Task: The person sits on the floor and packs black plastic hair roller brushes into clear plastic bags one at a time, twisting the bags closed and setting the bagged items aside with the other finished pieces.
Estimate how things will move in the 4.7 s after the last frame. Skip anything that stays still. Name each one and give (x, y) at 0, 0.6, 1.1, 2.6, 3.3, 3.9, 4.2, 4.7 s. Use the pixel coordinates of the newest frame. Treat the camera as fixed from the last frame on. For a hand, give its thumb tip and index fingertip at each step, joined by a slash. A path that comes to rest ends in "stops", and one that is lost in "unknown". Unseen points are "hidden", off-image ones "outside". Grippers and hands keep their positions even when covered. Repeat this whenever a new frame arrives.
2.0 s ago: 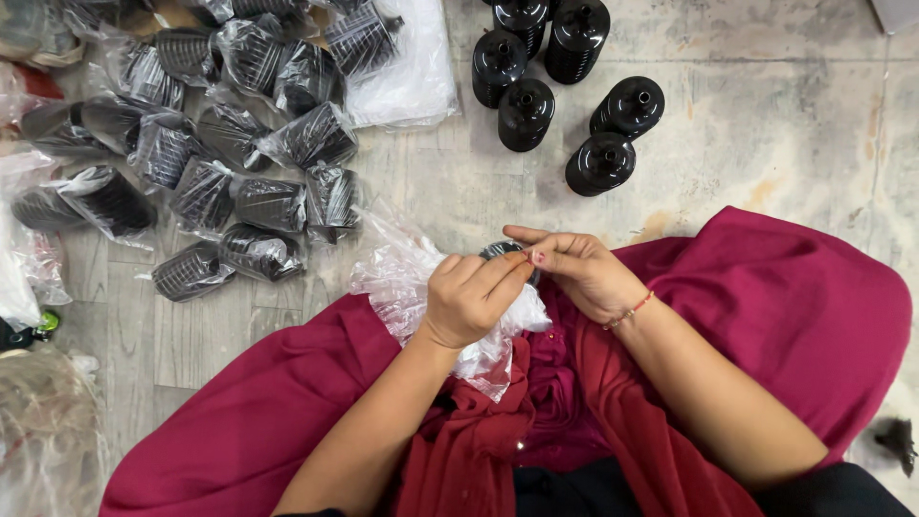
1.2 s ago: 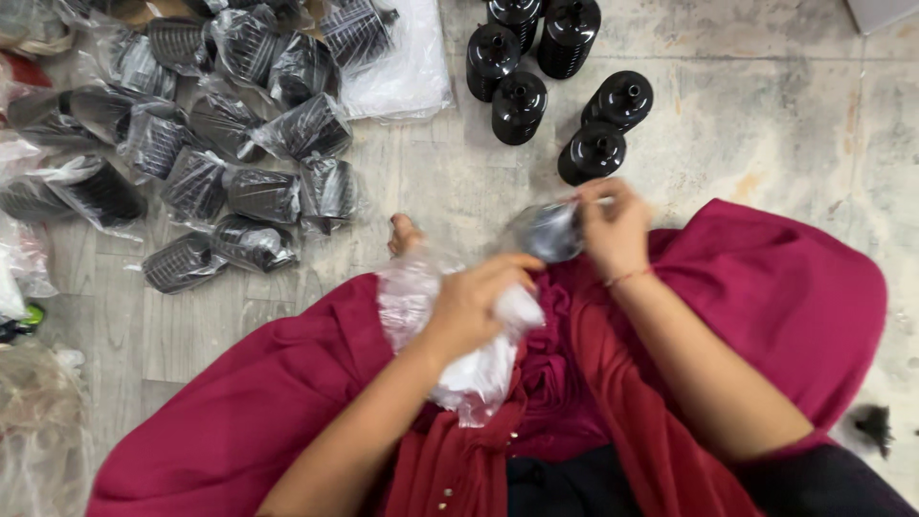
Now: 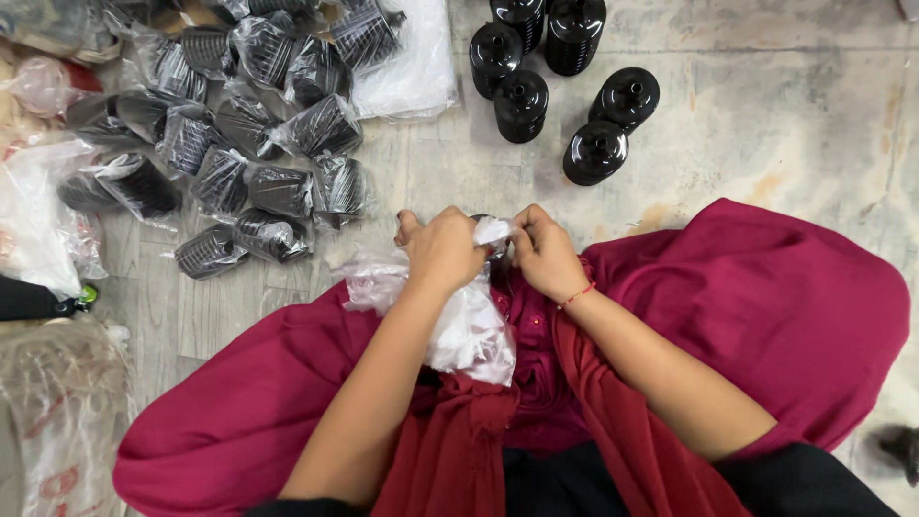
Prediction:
black ribbed roller in a clear bag: (492, 238) (500, 224) (510, 232) (508, 246) (523, 260) (525, 257) (522, 257) (538, 263)
bunch of clear plastic bags: (448, 309) (449, 319) (434, 301) (441, 316) (466, 325) (462, 325) (464, 318) (461, 311)
left hand: (482, 250)/(478, 241) (495, 268)/(498, 246) (496, 276)/(503, 255) (491, 290)/(508, 270) (510, 262)/(512, 254) (516, 276)/(520, 269) (511, 258)/(511, 252) (502, 254)/(509, 245)
right hand: (514, 230)/(514, 232) (518, 221)/(521, 225) (530, 218)/(538, 213) (530, 229)/(538, 231) (537, 254)/(533, 252) (530, 262)/(517, 250) (529, 253)/(524, 240) (514, 270)/(508, 233)

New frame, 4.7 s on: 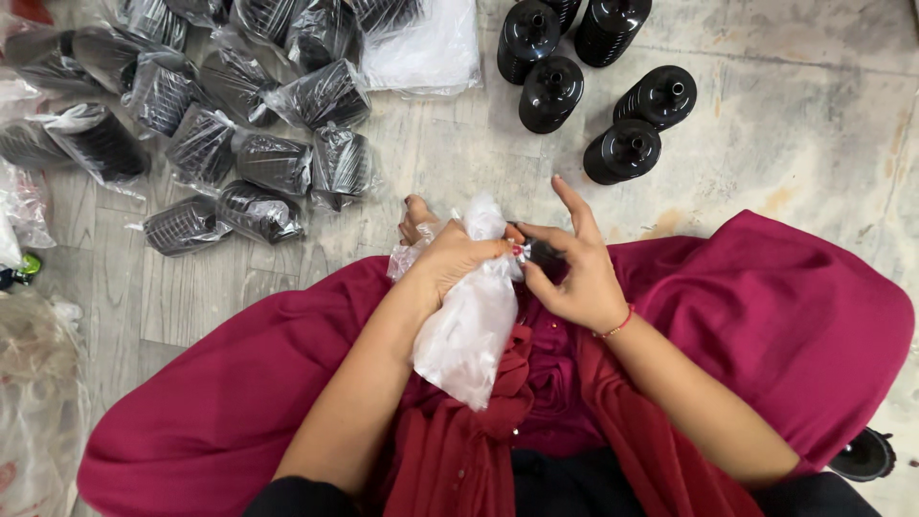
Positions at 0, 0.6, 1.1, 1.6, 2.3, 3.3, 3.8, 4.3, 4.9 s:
black ribbed roller in a clear bag: (538, 258) (519, 238) (535, 235) (540, 186) (252, 70) stops
black ribbed plastic roller: (622, 152) (622, 152) (622, 152) (622, 152) (622, 152) (526, 185) stops
bunch of clear plastic bags: (462, 304) (441, 294) (441, 289) (462, 300) (492, 244) (493, 267) (511, 280) (508, 293) (502, 276)
left hand: (510, 249)/(516, 239) (498, 236)/(506, 222) (519, 249)/(518, 245) (508, 226)/(500, 206) (406, 178)/(448, 166) (470, 186)/(482, 173) (491, 216)/(441, 191) (484, 211)/(466, 203) (490, 217)/(475, 187)
right hand: (527, 267)/(524, 228) (524, 269)/(518, 243) (540, 244)/(542, 240) (541, 163)/(546, 156) (524, 268)/(512, 268) (526, 223)/(520, 169) (569, 214)/(578, 215) (594, 201)/(584, 216) (557, 182)/(579, 191)

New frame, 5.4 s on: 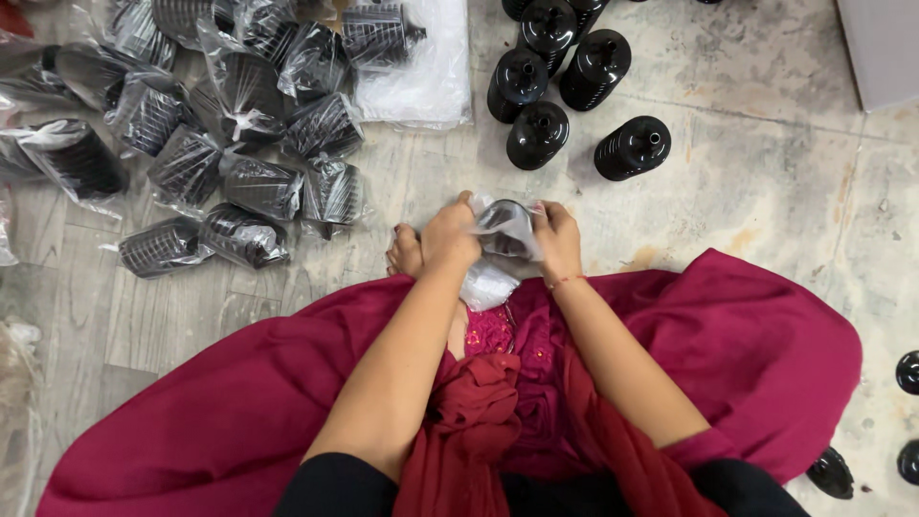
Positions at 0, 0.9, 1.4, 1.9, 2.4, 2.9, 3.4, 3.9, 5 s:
black ribbed plastic roller: (505, 228) (526, 290) (515, 299) (509, 270) (507, 219) (507, 281) (519, 311) (527, 321) (507, 274)
bunch of clear plastic bags: (484, 280) (415, 303) (431, 298) (405, 277) (423, 322) (446, 346) (461, 368) (469, 374) (406, 298)
single clear plastic bag: (505, 230) (520, 274) (523, 282) (514, 248) (510, 203) (508, 265) (519, 295) (528, 308) (514, 266)
left hand: (473, 216)/(472, 195) (453, 299)/(468, 299) (470, 289)/(473, 263) (466, 270)/(487, 249) (454, 264)/(460, 245) (476, 273)/(471, 255) (497, 289)/(521, 290) (502, 298)/(519, 296) (480, 281)/(494, 256)
right hand: (531, 188)/(530, 190) (551, 297)/(556, 292) (553, 285)/(553, 270) (569, 256)/(560, 244) (552, 230)/(563, 234) (546, 260)/(551, 258) (546, 276)/(546, 279) (545, 296)/(543, 273) (579, 283)/(546, 262)

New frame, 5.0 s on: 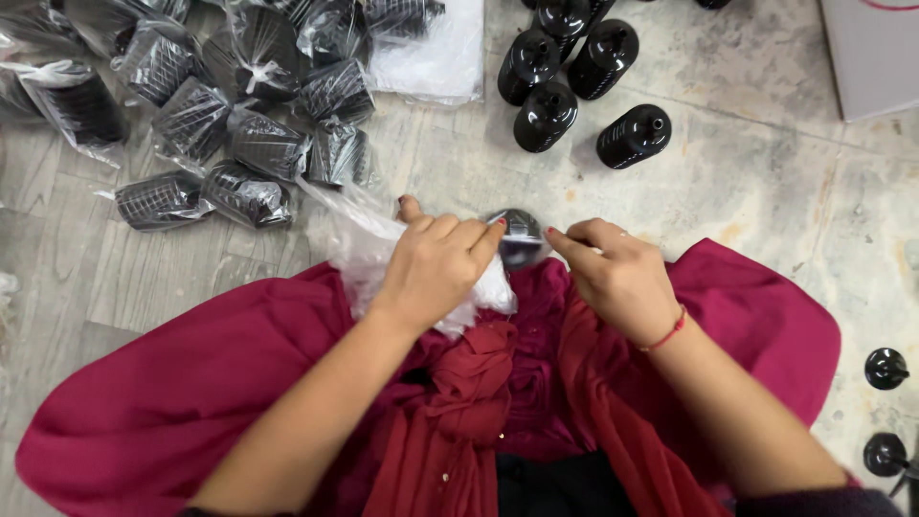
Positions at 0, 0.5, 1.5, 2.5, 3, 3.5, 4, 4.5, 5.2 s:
black ribbed plastic roller: (515, 238) (521, 239) (504, 224) (511, 265) (572, 293) (531, 292) (521, 284) (523, 270) (521, 288)
bunch of clear plastic bags: (409, 266) (438, 302) (441, 307) (358, 270) (391, 294) (444, 328) (461, 348) (473, 348) (459, 347)
single clear plastic bag: (517, 240) (521, 236) (509, 230) (514, 262) (582, 308) (531, 287) (521, 284) (523, 270) (521, 285)
left hand: (483, 253)/(498, 229) (477, 224)/(487, 202) (479, 232)/(461, 189) (460, 271)/(459, 256) (471, 262)/(490, 231) (485, 251)/(500, 256) (512, 282)/(527, 265) (514, 302)/(534, 281) (516, 279)/(522, 272)
right hand: (578, 261)/(549, 237) (584, 202)/(582, 198) (560, 252)/(559, 249) (574, 255)/(566, 248) (580, 216)/(584, 210) (580, 241)/(572, 241) (550, 274)/(542, 271) (555, 280)/(544, 266) (546, 272)/(535, 271)

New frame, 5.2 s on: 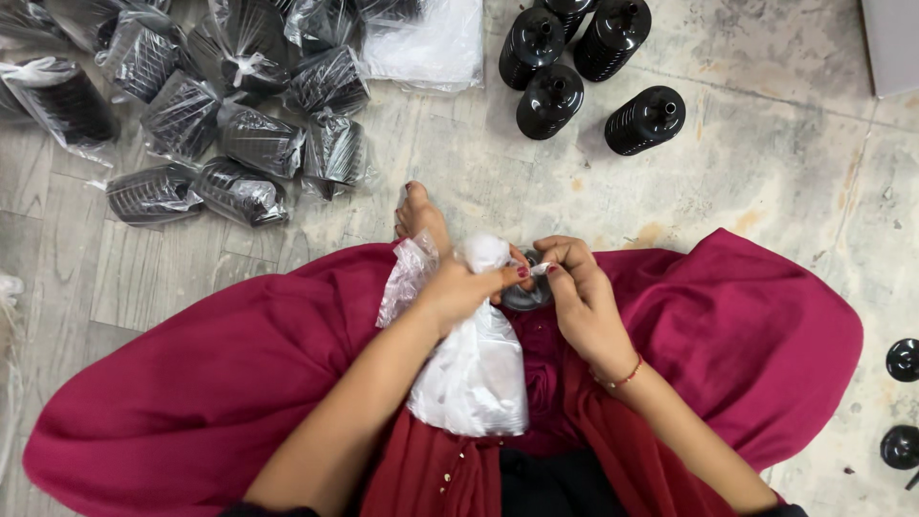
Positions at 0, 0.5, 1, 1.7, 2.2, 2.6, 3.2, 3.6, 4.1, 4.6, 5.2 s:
black ribbed plastic roller: (526, 281) (530, 276) (520, 261) (537, 256) (499, 312) (511, 331) (509, 358) (510, 364) (507, 359) (514, 339) (519, 307)
bunch of clear plastic bags: (462, 342) (455, 337) (429, 312) (421, 308) (445, 362) (443, 382) (444, 393) (441, 390) (442, 389) (431, 381) (418, 347)
single clear plastic bag: (526, 279) (530, 276) (520, 261) (537, 256) (499, 310) (511, 331) (509, 358) (510, 364) (507, 359) (514, 339) (519, 307)
left hand: (520, 273)/(527, 265) (513, 278)/(514, 274) (509, 284)/(514, 275) (530, 300)/(530, 290) (507, 292)/(520, 296) (519, 331)/(528, 319) (520, 349)/(524, 342) (521, 357)/(524, 347) (510, 342)/(513, 334) (505, 351)/(508, 330) (517, 339)/(518, 332)
right hand: (551, 266)/(540, 265) (527, 293)/(520, 264) (528, 298)/(518, 286) (580, 256)/(577, 265) (536, 287)/(531, 286) (555, 332)/(550, 328) (547, 349)/(527, 325) (542, 351)/(542, 343) (544, 353)/(535, 347) (519, 365)/(521, 346) (538, 335)/(529, 324)

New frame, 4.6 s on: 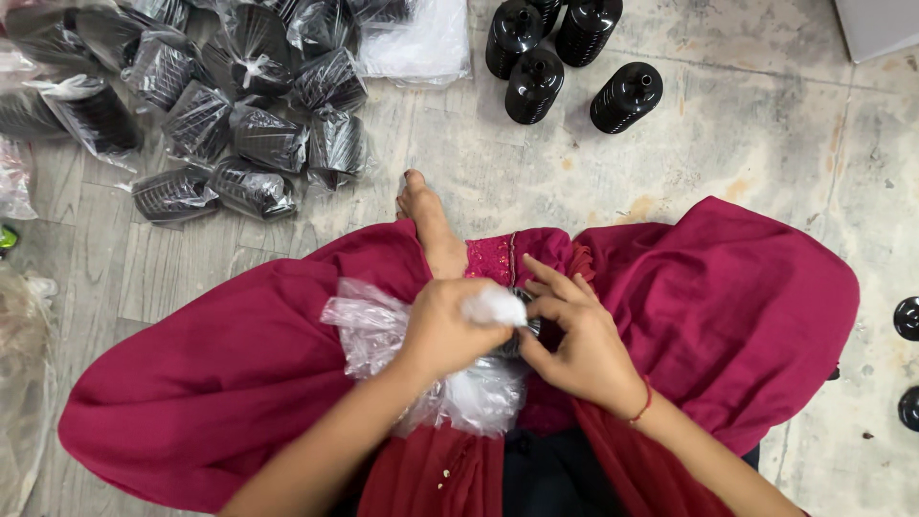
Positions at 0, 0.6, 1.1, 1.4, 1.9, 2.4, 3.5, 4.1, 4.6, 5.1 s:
black ribbed plastic roller: (520, 325) (522, 291) (488, 180) outside hidden hidden outside stops
black ribbed plastic roller: (626, 98) (626, 98) (626, 98) (626, 98) (626, 98) (626, 98) (626, 98) (609, 125) (533, 138) (533, 138)
bunch of clear plastic bags: (438, 356) (422, 317) (441, 315) (452, 313) (493, 245) hidden (292, 300) (318, 349) (349, 176) (500, 168)
single clear plastic bag: (520, 325) (522, 291) (488, 180) outside hidden hidden outside stops
left hand: (508, 325)/(509, 304) (516, 306)/(516, 297) (471, 259)/(451, 236) (445, 252)/(443, 236) (489, 200)/(479, 184) (413, 188)/(417, 176) (403, 193)/(388, 173) (416, 189)/(403, 158) (237, 102)/(243, 70) (492, 103)/(491, 70)
right hand: (522, 336)/(522, 318) (538, 305)/(528, 295) (469, 124)/(474, 121) (415, 156)/(428, 49) (520, 297)/(505, 305) (697, 112)/(691, 84) (595, 173)/(632, 98) (588, 130)/(597, 108) (532, 162)/(557, 124) (521, 229)/(521, 227)

